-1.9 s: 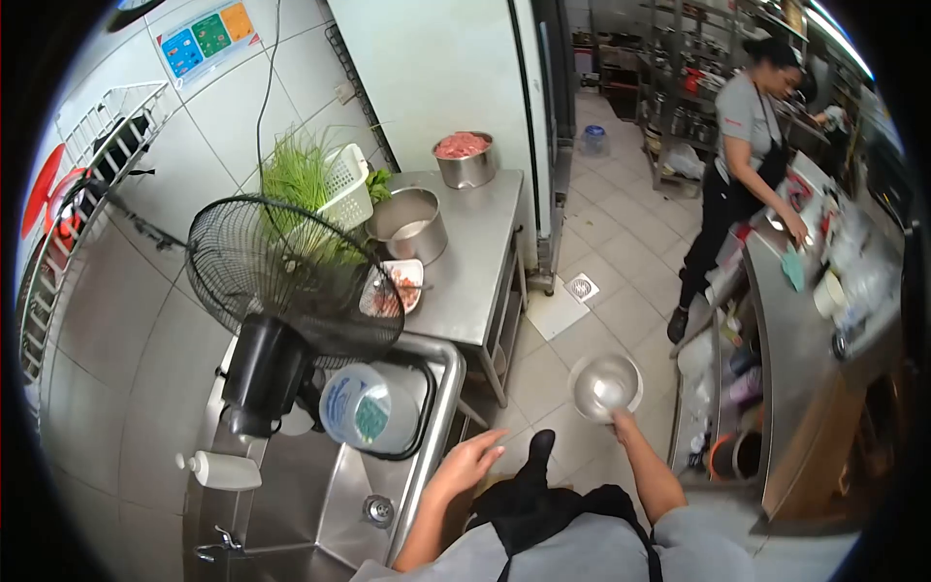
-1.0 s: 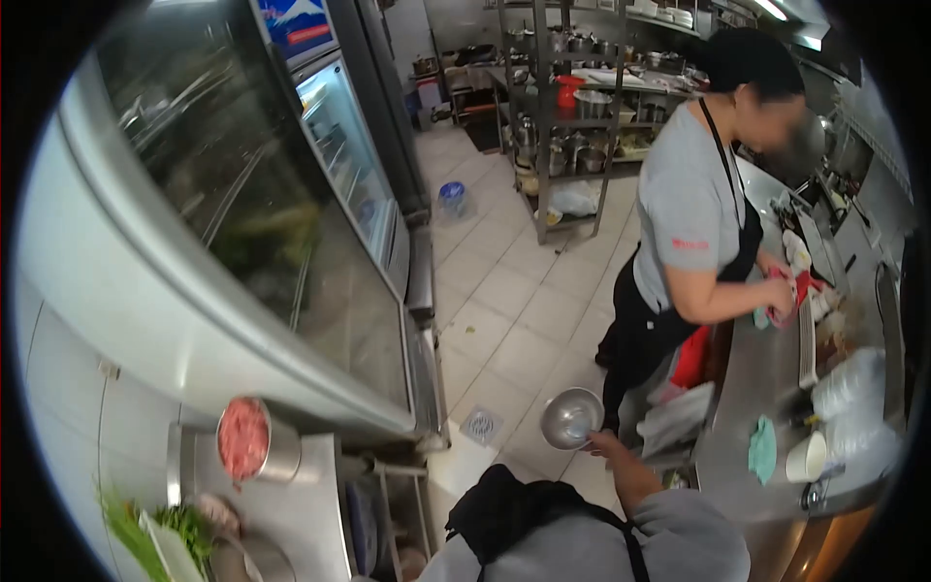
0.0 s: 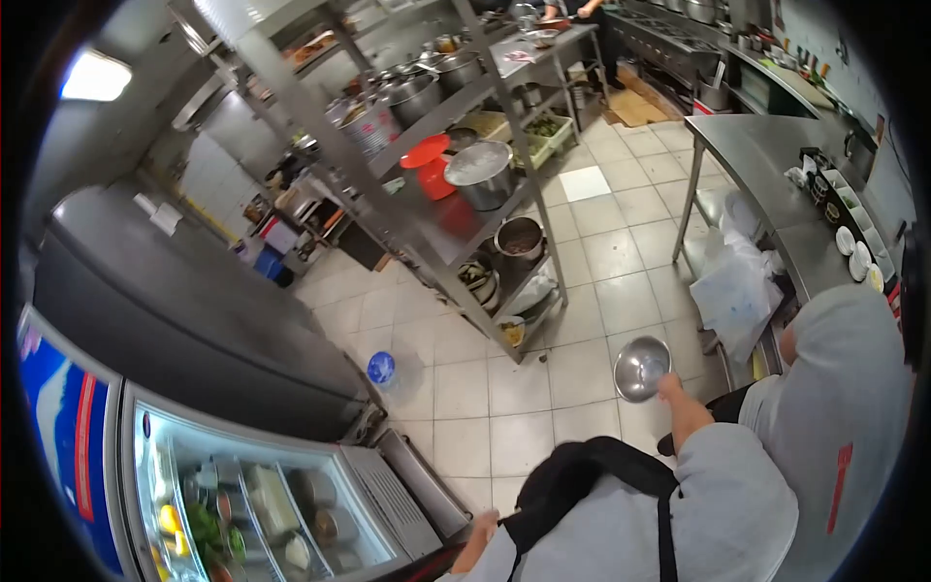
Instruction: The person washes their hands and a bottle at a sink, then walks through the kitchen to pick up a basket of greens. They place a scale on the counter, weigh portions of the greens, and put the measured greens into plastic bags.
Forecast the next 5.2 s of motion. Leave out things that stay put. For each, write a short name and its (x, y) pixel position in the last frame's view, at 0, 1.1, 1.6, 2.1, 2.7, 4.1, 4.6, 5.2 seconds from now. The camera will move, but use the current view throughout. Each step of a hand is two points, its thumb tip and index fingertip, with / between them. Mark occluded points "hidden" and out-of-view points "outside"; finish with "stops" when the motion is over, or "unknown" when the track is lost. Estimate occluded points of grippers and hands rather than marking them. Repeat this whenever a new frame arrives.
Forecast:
small steel mixing bowl: (642, 368) (480, 110) (451, 95) hidden hidden hidden hidden hidden
left hand: (504, 505)/(500, 502) (505, 293)/(508, 299) (575, 299)/(579, 304) (569, 326)/(566, 332) (554, 425)/(569, 422) outside unknown
right hand: (658, 377)/(658, 384) (494, 93)/(494, 97) (498, 153)/(501, 156) (573, 200)/(572, 202) (522, 350)/(511, 337) unknown

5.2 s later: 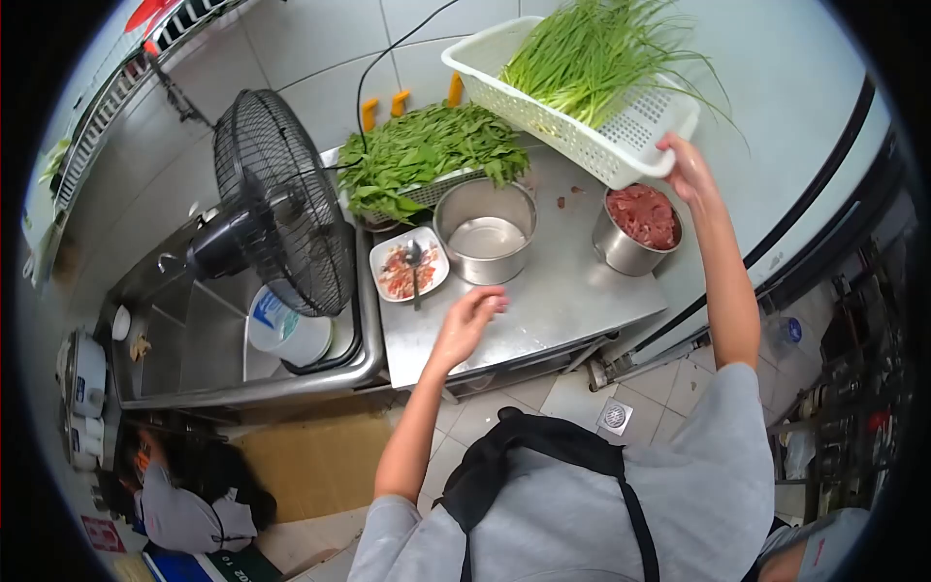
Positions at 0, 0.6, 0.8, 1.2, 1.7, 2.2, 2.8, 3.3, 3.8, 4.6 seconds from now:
white basket of spring onions: (575, 95) (596, 152) (603, 148) (618, 180) (599, 185) stops
empty steel pot: (486, 230) (490, 231) (522, 234) (543, 231) (543, 241) (543, 241) (543, 241) (543, 241) (543, 241) hidden
white basket of leafy greens: (429, 160) (429, 160) (429, 160) (429, 160) (429, 160) (425, 157) (424, 116) (490, 68) (328, 94) (112, 405)
left hand: (494, 297)/(501, 289) (460, 238)/(440, 225) (499, 248)/(477, 232) (544, 242)/(520, 229) (472, 239)/(460, 229) (407, 244)/(388, 232) (408, 194)/(380, 198) (449, 143)/(397, 133) (344, 298)/(212, 249) (131, 487)/(129, 471)
right hand: (656, 138)/(648, 133) (686, 219)/(675, 206) (692, 219)/(683, 207) (645, 245)/(651, 234) (520, 277)/(519, 264) (459, 159)/(462, 171) (449, 109)/(486, 120) (561, 78)/(552, 87) (641, 72)/(569, 74) (123, 361)/(123, 367)

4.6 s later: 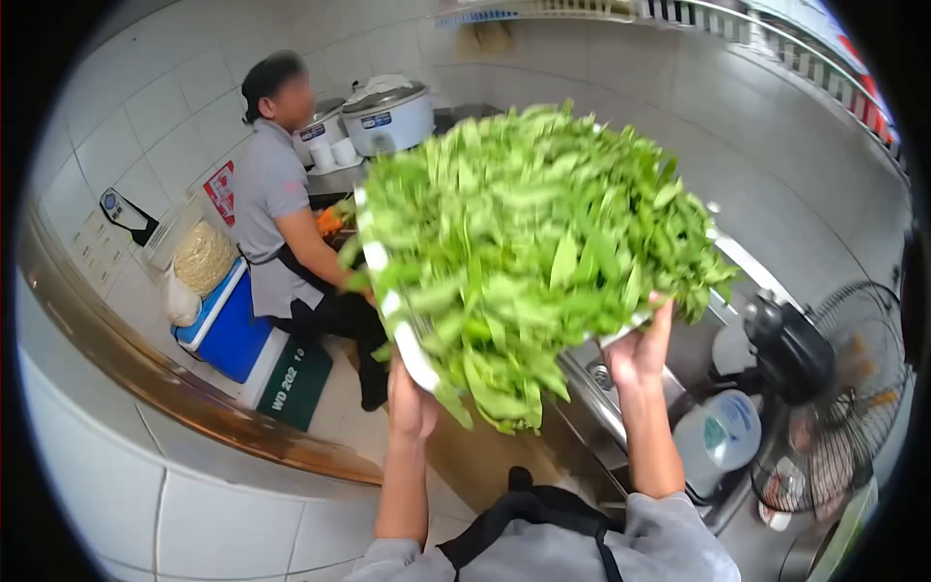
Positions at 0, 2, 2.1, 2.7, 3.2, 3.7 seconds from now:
white basket of leafy greens: (535, 255) hidden hidden hidden (399, 165) (399, 165)
left hand: (405, 344)/(425, 320) (508, 137)/(512, 131) (520, 139)/(524, 133) (556, 134)/(560, 120) (654, 149)/(649, 119) (650, 139)/(644, 114)
right hand: (662, 286)/(632, 273) (576, 197)/(590, 183) (475, 199)/(464, 169) (874, 297)/(894, 311) unknown

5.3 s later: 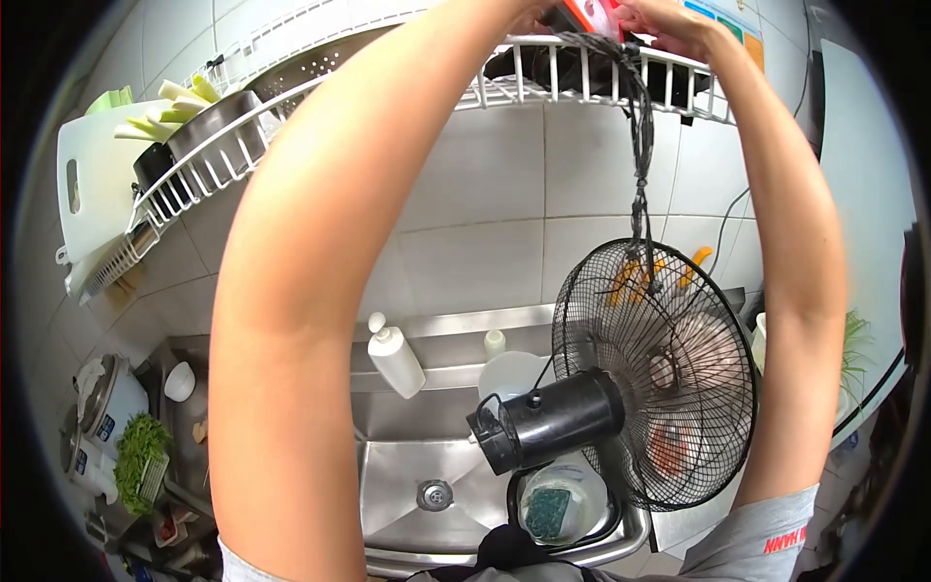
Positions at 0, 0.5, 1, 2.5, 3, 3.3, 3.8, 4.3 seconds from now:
red kitchen scale: (594, 16) hidden hidden (199, 388) (189, 396) stops

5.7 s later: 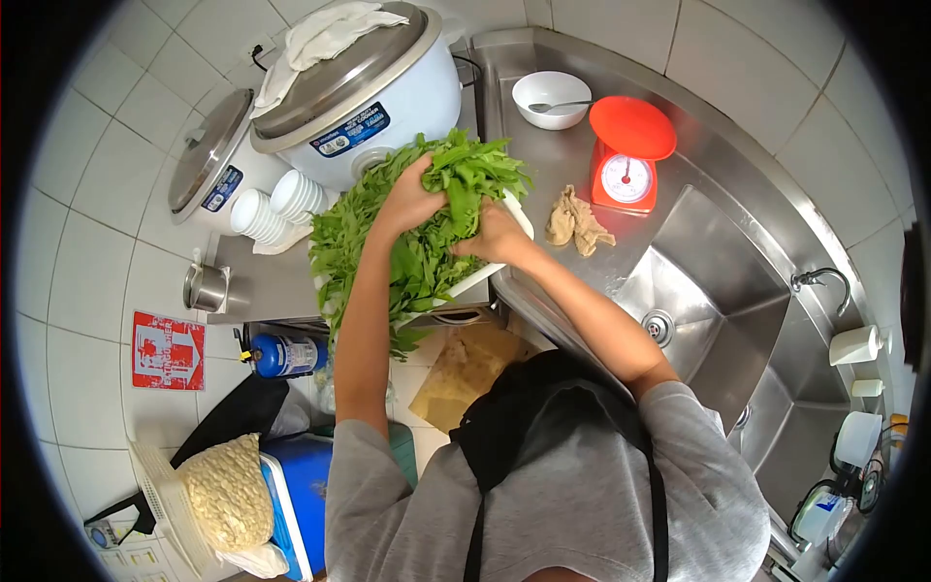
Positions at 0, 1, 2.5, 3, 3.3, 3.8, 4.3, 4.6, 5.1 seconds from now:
bunch of leafy greens: (465, 182) (436, 161) (442, 182) (439, 180) (443, 178) (422, 179) (427, 176) (422, 158) (406, 133)
left hand: (455, 184)/(447, 154) (383, 226)/(337, 193) (423, 205)/(439, 198) (421, 208)/(441, 198) (418, 197)/(446, 193) (424, 248)/(430, 237) (392, 217)/(457, 201) (423, 241)/(443, 233) (454, 249)/(480, 254)
right hand: (451, 251)/(479, 198) (402, 211)/(430, 185) (461, 160)/(487, 163) (434, 203)/(453, 184) (415, 182)/(441, 167) (436, 192)/(437, 152) (451, 221)/(454, 154) (460, 188)/(448, 135) (457, 158)/(437, 107)

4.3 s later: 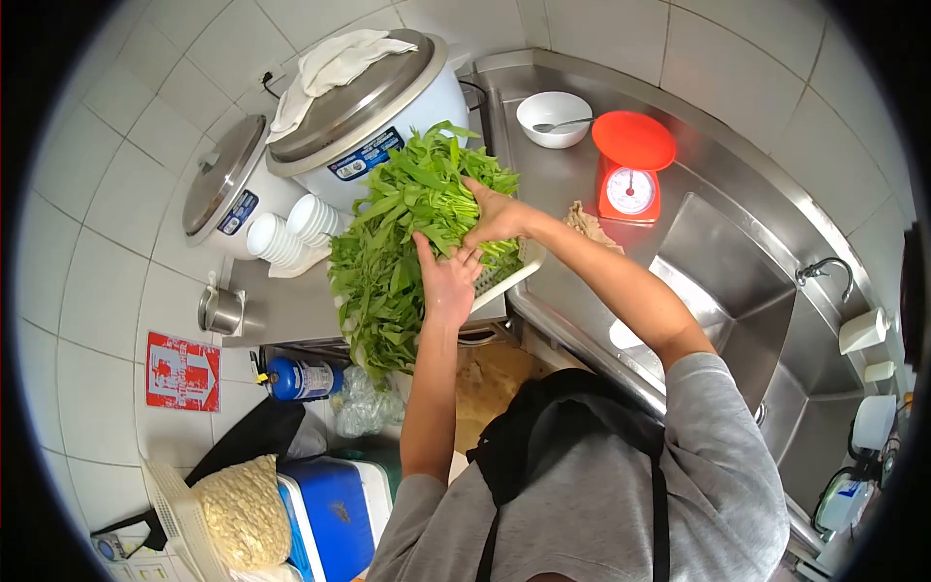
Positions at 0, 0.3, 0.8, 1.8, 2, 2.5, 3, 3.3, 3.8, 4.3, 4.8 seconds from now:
bunch of leafy greens: (444, 196) (439, 179) (426, 155) (637, 79) (649, 87) (628, 118) stops
left hand: (413, 235)/(474, 218) (445, 256)/(463, 249) (475, 263)/(498, 268) (612, 93)/(616, 104) (622, 111)/(622, 123) (615, 107)/(590, 118) (629, 107)/(600, 110) (629, 108)/(592, 119) (522, 119)/(513, 118) (446, 272)/(421, 236) (397, 238)/(389, 224)
right hand: (470, 237)/(469, 175) (477, 205)/(463, 156) (478, 175)/(455, 129) (654, 109)/(668, 89) (655, 114)/(674, 96) (639, 129)/(665, 119) (653, 121)/(665, 118) (665, 126)/(681, 122) (535, 194)/(531, 192) (471, 272)/(471, 261) (422, 293)/(429, 253)

